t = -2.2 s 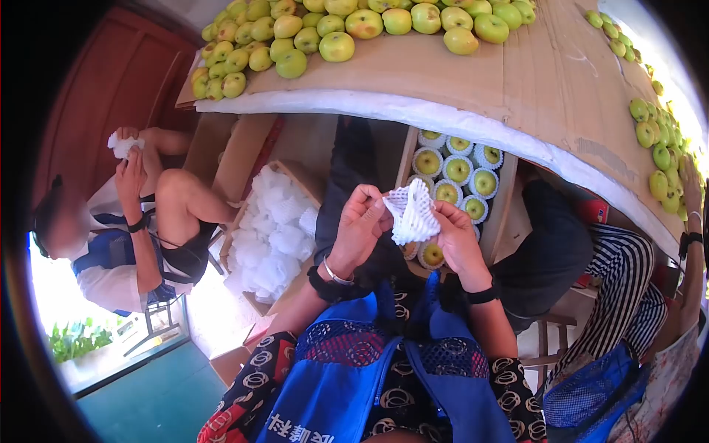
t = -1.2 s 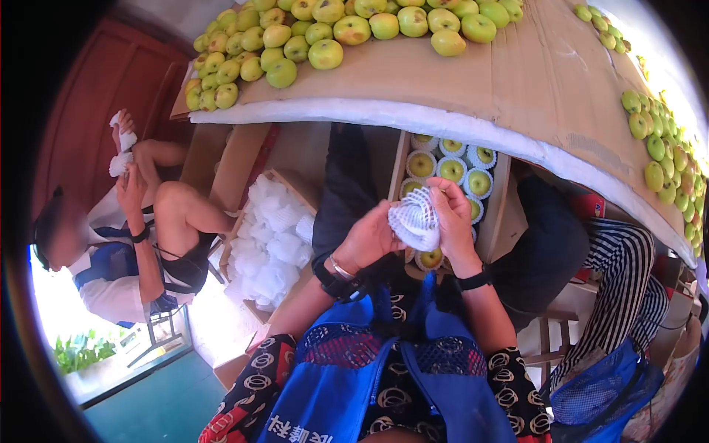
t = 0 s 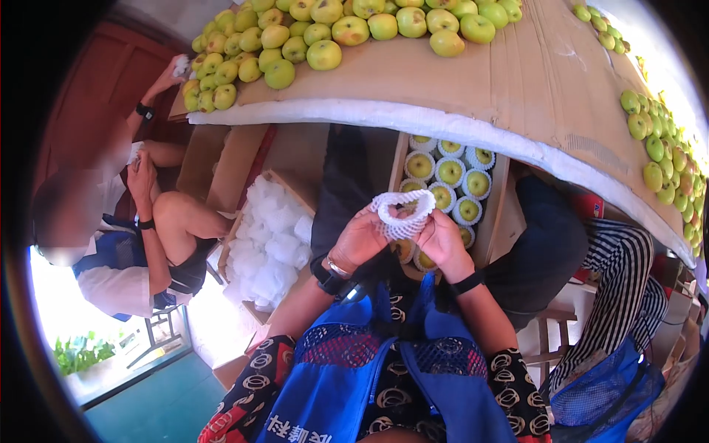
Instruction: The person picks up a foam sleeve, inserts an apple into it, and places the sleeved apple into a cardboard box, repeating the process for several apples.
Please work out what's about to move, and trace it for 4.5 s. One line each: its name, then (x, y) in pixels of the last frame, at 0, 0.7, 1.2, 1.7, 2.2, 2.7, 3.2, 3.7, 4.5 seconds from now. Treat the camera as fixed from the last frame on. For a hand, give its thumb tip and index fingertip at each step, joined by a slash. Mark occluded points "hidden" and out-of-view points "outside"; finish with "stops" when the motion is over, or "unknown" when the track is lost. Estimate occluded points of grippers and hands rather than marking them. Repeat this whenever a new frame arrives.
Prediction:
white foam net sleeve: (402, 214) (357, 198) (333, 184) (351, 187) (394, 189) (405, 197) (414, 206) (444, 183) (428, 192)
yellow-green apple: (323, 55) (323, 55) (320, 53) (404, 124) (458, 186) (448, 199) (436, 212) (447, 203) (442, 200)
left hand: (375, 214)/(391, 200) (338, 200)/(354, 181) (320, 192)/(329, 182) (337, 196)/(342, 183) (371, 192)/(384, 177) (382, 194)/(402, 183) (411, 211)/(420, 193) (432, 212)/(426, 192) (429, 229)/(426, 224)
right hand: (430, 205)/(415, 201) (364, 126)/(366, 113) (305, 67)/(329, 40) (398, 138)/(411, 102) (453, 209)/(474, 165) (441, 221)/(460, 182) (427, 236)/(444, 192) (432, 217)/(466, 182) (431, 217)/(458, 188)

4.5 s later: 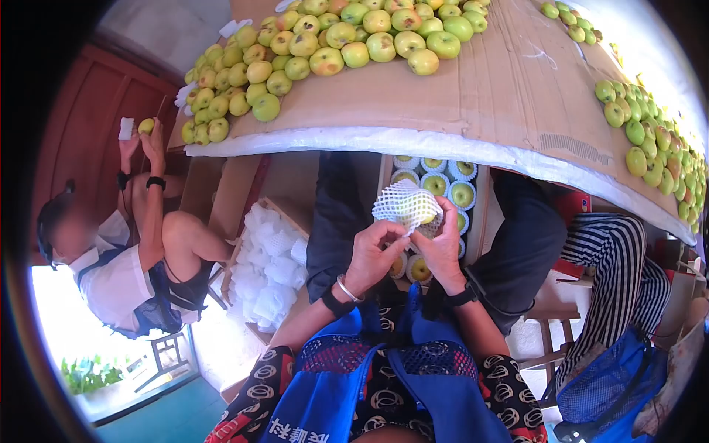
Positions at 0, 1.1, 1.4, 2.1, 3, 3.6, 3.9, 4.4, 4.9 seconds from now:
white foam net sleeve: (403, 206) (390, 227) (381, 225) (386, 226) (392, 228) (390, 228) (399, 229) (391, 230) (392, 232)
yellow-green apple: (419, 213) (396, 227) (384, 227) (389, 226) (393, 228) (392, 229) (400, 230) (392, 232) (392, 233)
left hand: (407, 240)/(403, 235) (374, 202)/(396, 198) (367, 203)/(388, 197) (365, 207)/(384, 203) (367, 207)/(387, 203) (370, 214)/(388, 208) (374, 212)/(393, 207) (372, 209)/(396, 210) (375, 213)/(390, 214)
right hand: (408, 229)/(432, 200) (392, 242)/(406, 207) (400, 229)/(406, 211) (394, 240)/(403, 217) (394, 244)/(409, 219) (376, 256)/(395, 205) (385, 247)/(407, 206) (390, 261)/(400, 217) (397, 239)/(403, 221)

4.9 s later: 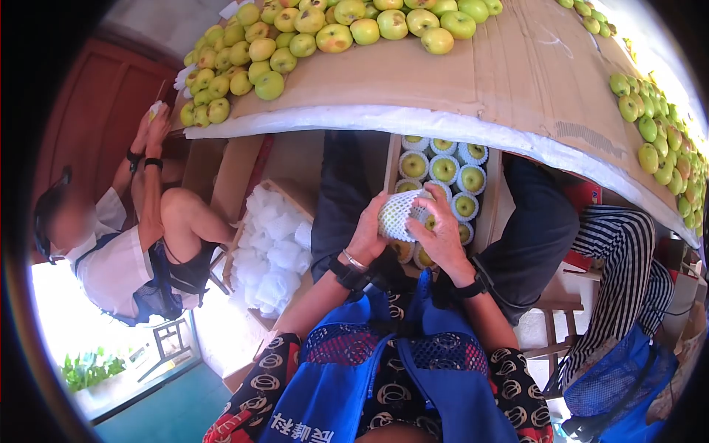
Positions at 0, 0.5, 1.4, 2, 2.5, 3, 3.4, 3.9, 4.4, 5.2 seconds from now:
white foam net sleeve: (403, 216) (407, 218) (396, 228) (389, 219) (382, 214) (383, 210) (384, 214) (376, 208) (395, 209) (404, 231)
yellow-green apple: (403, 217) (407, 218) (398, 227) (389, 214) (385, 210) (382, 208) (383, 212) (376, 204) (398, 208) (404, 226)
left hand: (385, 195)/(401, 197) (399, 206)/(402, 204) (396, 203)/(415, 196) (375, 195)/(396, 198) (368, 197)/(383, 198) (360, 187)/(384, 178) (360, 193)/(385, 182) (348, 191)/(378, 177) (374, 198)/(397, 183) (399, 200)/(414, 203)
right hand: (408, 224)/(415, 205) (401, 223)/(412, 196) (421, 213)/(419, 208) (413, 229)/(413, 212) (395, 236)/(398, 225) (422, 207)/(417, 207) (413, 216)/(410, 216) (411, 212)/(420, 194) (379, 229)/(410, 178) (394, 242)/(403, 194)

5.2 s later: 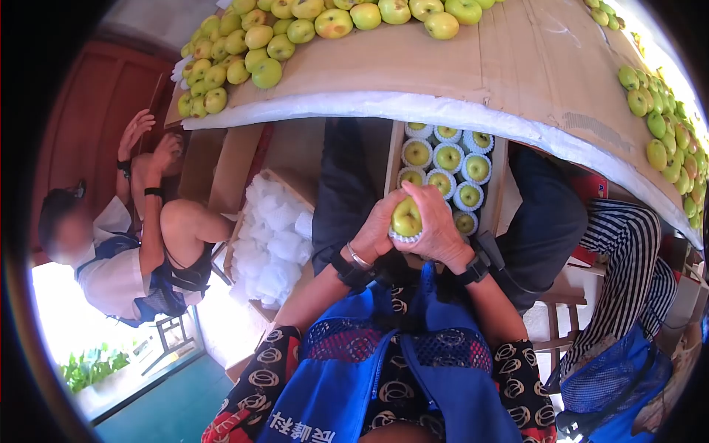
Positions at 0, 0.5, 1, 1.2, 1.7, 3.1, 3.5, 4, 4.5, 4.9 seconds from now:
white foam net sleeve: (407, 223) (395, 207) (416, 196) (431, 190) (437, 197) (438, 210) (438, 223) (461, 243) (464, 251) (457, 249)
yellow-green apple: (407, 218) (393, 205) (417, 196) (432, 191) (436, 197) (438, 210) (439, 222) (461, 243) (464, 251) (457, 249)
left hand: (401, 190)/(417, 194) (382, 181)/(398, 183) (407, 179)/(412, 172) (405, 180)/(408, 163) (428, 195)/(427, 176) (433, 211)/(433, 189) (435, 226)/(432, 193) (434, 247)/(434, 252) (445, 243)/(445, 242) (433, 242)/(436, 240)
right hand: (396, 235)/(406, 185) (417, 209)/(438, 167) (418, 196)/(418, 188) (433, 190)/(431, 174) (446, 200)/(442, 193) (443, 213)/(449, 193) (439, 228)/(436, 202) (466, 248)/(462, 227) (464, 242)/(463, 240) (459, 251)/(457, 235)

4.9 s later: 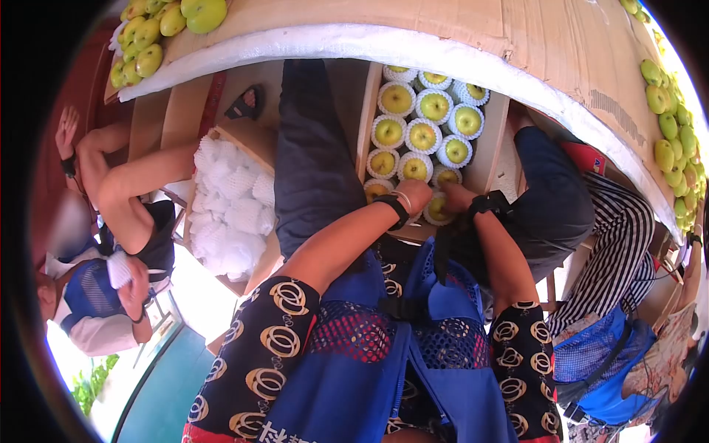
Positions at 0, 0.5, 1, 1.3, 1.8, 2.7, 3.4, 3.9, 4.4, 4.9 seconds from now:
white foam net sleeve: hidden hidden hidden hidden hidden (294, 202) (380, 185) (385, 179) stops
left hand: (413, 202)/(417, 200) (417, 205)/(420, 203) (427, 208)/(429, 205) (426, 178)/(429, 163) (274, 202)/(270, 189) (278, 202)/(279, 189) (353, 181)/(359, 178) (372, 190)/(369, 168) (358, 185)/(354, 146) (355, 187)/(335, 149)
right hand: (442, 211)/(439, 193) (439, 216)/(439, 198) (442, 206)/(439, 195) (430, 192)/(429, 171) (408, 201)/(408, 172) (396, 203)/(393, 180) (387, 201)/(386, 193) (398, 199)/(400, 188) (425, 180)/(411, 170) (416, 179)/(417, 168)

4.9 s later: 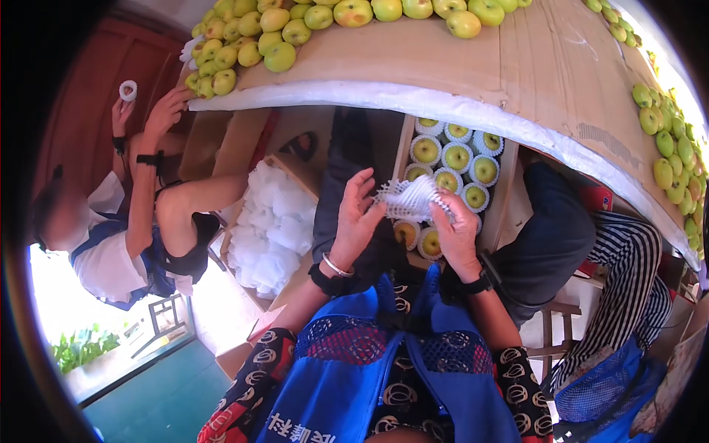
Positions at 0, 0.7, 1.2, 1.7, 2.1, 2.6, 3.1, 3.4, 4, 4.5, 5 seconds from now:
white foam net sleeve: (412, 199) (408, 209) (407, 209) (377, 184) (309, 176) (350, 184) (341, 181) (359, 188) (423, 223) (424, 201) (425, 198)
green apple: (279, 56) (279, 56) (279, 56) (279, 56) (279, 56) (279, 57) (320, 73) (439, 151) (495, 210) (470, 209) (443, 214)
left hand: (386, 205)/(373, 175) (402, 208)/(407, 199) (390, 201)/(406, 196) (357, 186)/(373, 173) (300, 171)/(304, 165) (348, 200)/(348, 184) (344, 200)/(344, 181) (360, 208)/(346, 181) (416, 241)/(415, 194) (385, 196)/(372, 168) (421, 214)/(424, 198)
right hand: (434, 205)/(435, 197) (415, 217)/(433, 185) (421, 211)/(413, 202) (399, 200)/(392, 193) (342, 137)/(345, 124) (264, 74)/(282, 40) (305, 93)/(314, 53) (434, 175)/(447, 122) (522, 224)/(487, 188) (490, 218)/(463, 192) (453, 223)/(444, 197)

